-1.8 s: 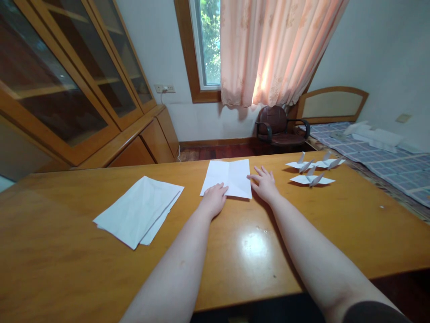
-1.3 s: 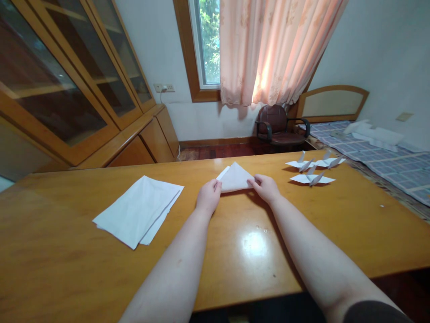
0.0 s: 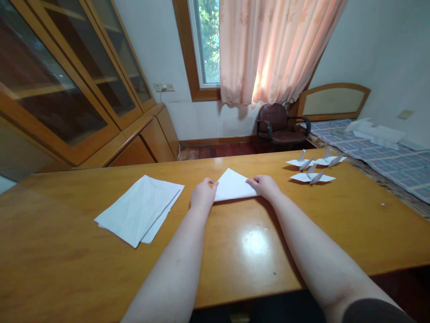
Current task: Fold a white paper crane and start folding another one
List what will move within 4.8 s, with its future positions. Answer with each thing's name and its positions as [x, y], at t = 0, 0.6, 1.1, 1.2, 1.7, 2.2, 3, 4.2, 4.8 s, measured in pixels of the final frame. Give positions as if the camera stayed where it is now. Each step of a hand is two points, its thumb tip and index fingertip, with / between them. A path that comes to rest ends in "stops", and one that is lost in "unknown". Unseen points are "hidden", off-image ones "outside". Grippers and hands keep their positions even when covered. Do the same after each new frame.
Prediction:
left hand: [217, 183]/[213, 185] [226, 194]/[221, 178] [217, 186]/[213, 180] [219, 187]/[218, 179] [240, 205]/[238, 188] [237, 201]/[233, 185] [234, 199]/[234, 186] [233, 196]/[227, 186] [235, 198]/[228, 186]
right hand: [247, 180]/[254, 188] [255, 177]/[261, 185] [255, 177]/[260, 184] [253, 177]/[258, 185] [247, 183]/[250, 186] [247, 183]/[252, 187] [247, 185]/[250, 188] [246, 191]/[251, 195] [240, 189]/[245, 194]

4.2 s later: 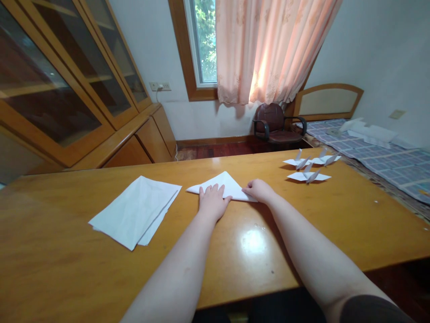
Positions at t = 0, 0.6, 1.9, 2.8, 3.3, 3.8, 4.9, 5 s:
right hand: [244, 191]/[249, 195] [238, 189]/[242, 193] [242, 198]/[247, 199] [247, 204]/[253, 200] [246, 200]/[251, 199] [242, 197]/[245, 194] [249, 205]/[252, 200] [250, 206]/[253, 200]

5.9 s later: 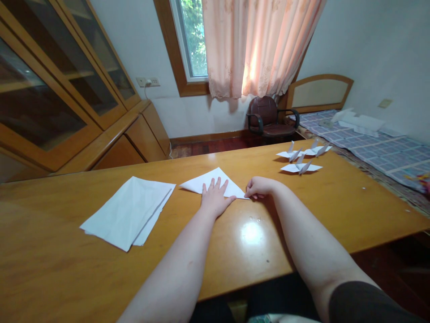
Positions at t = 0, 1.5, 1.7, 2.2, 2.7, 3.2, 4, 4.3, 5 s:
white origami paper sheet: [216, 182] [217, 178] [218, 177] [232, 175] [233, 172] stops
left hand: [236, 197]/[228, 181] [246, 209]/[244, 191] [246, 211]/[246, 195] [237, 207]/[244, 199] [212, 191]/[218, 194] [217, 187]/[207, 173] [217, 188]/[219, 182] [234, 199]/[231, 186] [237, 200]/[232, 185]
right hand: [246, 198]/[252, 199] [251, 199]/[256, 199] [247, 185]/[249, 189] [244, 175]/[250, 161] [238, 186]/[237, 172] [239, 184]/[238, 171] [246, 177]/[249, 165] [245, 177]/[248, 177] [245, 177]/[249, 178]

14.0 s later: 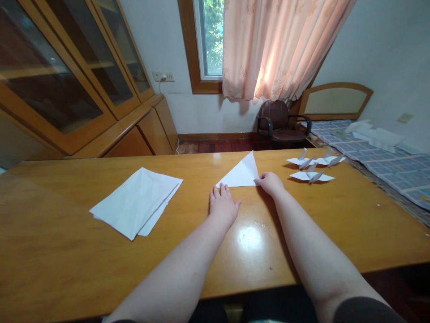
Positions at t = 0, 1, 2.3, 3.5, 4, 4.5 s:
left hand: [240, 201]/[226, 186] [241, 200]/[229, 184] [243, 200]/[236, 185] [247, 199]/[243, 185] [247, 200]/[239, 184] [246, 201]/[237, 185]
right hand: [255, 181]/[259, 183] [255, 181]/[260, 183] [259, 180]/[261, 182] [258, 181]/[256, 178] [246, 183]/[241, 178] [252, 179]/[253, 170]

